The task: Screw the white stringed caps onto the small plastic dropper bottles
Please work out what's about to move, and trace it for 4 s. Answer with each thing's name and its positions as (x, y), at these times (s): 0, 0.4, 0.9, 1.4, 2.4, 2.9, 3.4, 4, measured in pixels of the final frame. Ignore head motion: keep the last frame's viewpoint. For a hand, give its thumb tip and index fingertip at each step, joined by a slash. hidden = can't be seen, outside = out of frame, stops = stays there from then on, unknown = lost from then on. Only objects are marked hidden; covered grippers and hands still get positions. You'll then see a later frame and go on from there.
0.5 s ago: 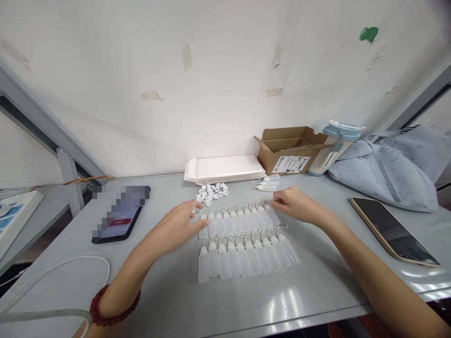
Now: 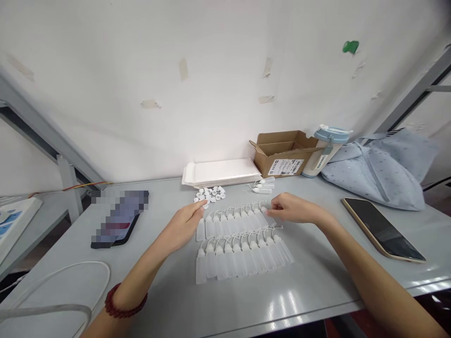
small translucent dropper bottle: (268, 216) (269, 205) (253, 207) (244, 234) (246, 227) stops
small white cap: (206, 203) (211, 210) (225, 214) (230, 218) (234, 226) (233, 224) stops
left hand: (205, 206)/(208, 202) (217, 207)/(211, 213) (226, 209)/(223, 213) (233, 216)/(234, 214) (236, 222)/(238, 227) (238, 226)/(241, 224) (240, 227)/(240, 227) (239, 223)/(237, 227)
right hand: (268, 212)/(285, 213) (271, 207)/(284, 214) (249, 208)/(250, 210) (243, 229)/(242, 243) (245, 211)/(241, 221) (244, 208)/(242, 219) (247, 208)/(241, 221) (243, 223)/(230, 217)

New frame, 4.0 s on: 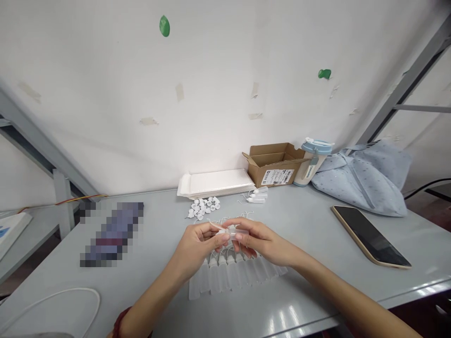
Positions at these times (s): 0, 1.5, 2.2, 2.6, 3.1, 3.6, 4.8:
left hand: (232, 234)/(230, 238) (229, 234)/(222, 255) (233, 240)/(232, 246) (234, 241)/(230, 247) (233, 237)/(233, 255) (231, 234)/(234, 262) (232, 230)/(234, 254)
right hand: (235, 234)/(223, 228) (238, 225)/(231, 230) (237, 221)/(234, 226) (237, 224)/(232, 228) (239, 221)/(235, 226) (238, 224)/(234, 228) (237, 220)/(235, 227)

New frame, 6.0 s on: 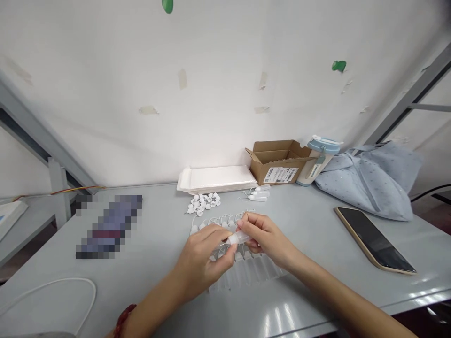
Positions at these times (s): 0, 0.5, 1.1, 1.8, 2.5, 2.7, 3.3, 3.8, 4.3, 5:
small translucent dropper bottle: (241, 237) (263, 196) (263, 194) stops
small translucent dropper bottle: hidden (255, 228) (255, 228) (255, 228) (255, 228) (256, 227) (258, 212) (241, 236) (242, 238) (243, 234)
small white cap: (232, 239) (253, 199) (256, 194) (255, 193) hidden hidden hidden hidden hidden hidden
small white cap: hidden hidden (202, 213) (203, 211) (205, 212) (208, 215) (215, 220) (226, 229) (231, 237) (232, 232)
left hand: (230, 243)/(235, 245) (197, 213)/(201, 214) (203, 215)/(204, 212) (206, 211)/(205, 211) (206, 214)/(203, 212) (210, 217)/(207, 215) (216, 222)/(215, 220) (227, 232)/(228, 228) (231, 238)/(232, 240) (231, 231)/(229, 242)
right hand: (237, 221)/(247, 236) (264, 194)/(264, 191) (264, 195)/(264, 193) (263, 196)/(261, 195) (256, 211)/(256, 214) (255, 225)/(257, 223) (255, 215)/(262, 218) (238, 233)/(240, 245) (238, 228)/(252, 240) (238, 220)/(247, 235)

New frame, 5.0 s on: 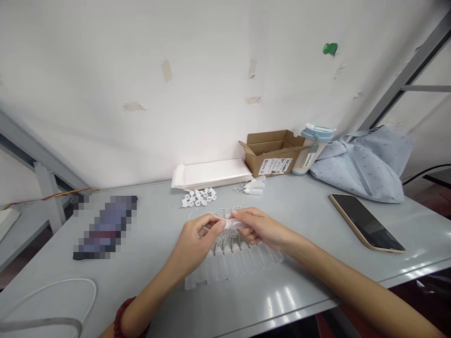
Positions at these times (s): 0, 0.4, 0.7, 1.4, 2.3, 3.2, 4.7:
small translucent dropper bottle: (237, 224) (237, 224) (237, 226) (234, 226) (231, 226) (260, 191) (264, 190)
small white cap: (227, 223) (227, 225) (226, 228) (222, 225) (221, 226) (252, 191) (256, 190)
left hand: (226, 223)/(224, 233) (227, 230)/(230, 229) (229, 231)/(230, 232) (227, 226)/(226, 232) (226, 227)/(221, 249) (186, 207)/(188, 203) (186, 208)/(188, 205)
right hand: (232, 211)/(242, 226) (233, 212)/(245, 229) (233, 212)/(243, 229) (234, 213)/(238, 224) (232, 213)/(241, 226) (261, 194)/(261, 191) (255, 196)/(258, 176)

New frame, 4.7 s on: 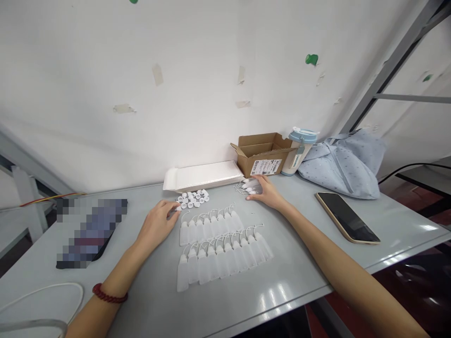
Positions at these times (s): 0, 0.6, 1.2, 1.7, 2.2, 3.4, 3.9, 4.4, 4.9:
small translucent dropper bottle: (237, 221) (237, 221) (238, 218) (235, 209) (225, 229) (228, 226) (223, 218) (224, 220) (225, 223)
small white cap: (179, 207) (182, 205) (190, 208) (204, 215) (209, 218) (217, 225) (209, 221) (213, 221) (214, 226)
left hand: (179, 210)/(181, 207) (184, 207)/(182, 204) (192, 211)/(191, 208) (206, 217)/(205, 214) (208, 221)/(211, 214) (216, 226)/(216, 238) (213, 222)/(213, 231) (211, 222)/(213, 241) (213, 224)/(213, 247)
right hand: (247, 197)/(250, 177) (241, 202)/(247, 207) (237, 216)/(250, 219) (231, 210)/(239, 214) (219, 222)/(221, 235) (222, 211)/(220, 219) (220, 218)/(221, 220) (223, 214)/(225, 225) (218, 226)/(224, 231)

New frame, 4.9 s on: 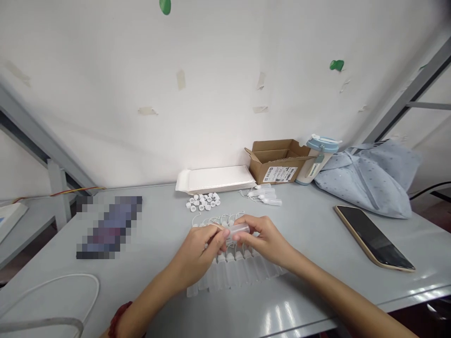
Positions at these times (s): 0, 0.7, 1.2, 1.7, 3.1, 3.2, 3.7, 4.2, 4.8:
small translucent dropper bottle: (239, 230) (239, 235) (237, 233) (246, 207) (268, 196) stops
small white cap: (226, 232) (228, 238) (227, 233) (236, 202) (260, 196) hidden hidden hidden hidden
small white cap: hidden hidden hidden hidden (189, 207) (190, 207) (206, 212) (211, 218) (218, 217)
left hand: (226, 230)/(225, 253) (230, 241)/(228, 246) (228, 232)/(223, 256) (205, 216)/(201, 227) (189, 209)/(192, 207) (190, 208)/(192, 206) (206, 215)/(208, 212) (211, 219)/(214, 217) (219, 218)/(220, 215)
right hand: (231, 232)/(236, 238) (235, 231)/(253, 249) (233, 230)/(247, 243) (245, 206)/(256, 219) (270, 189)/(264, 181) (262, 196)/(256, 191) (245, 223)/(238, 229) (255, 226)/(241, 232) (235, 234)/(230, 237)

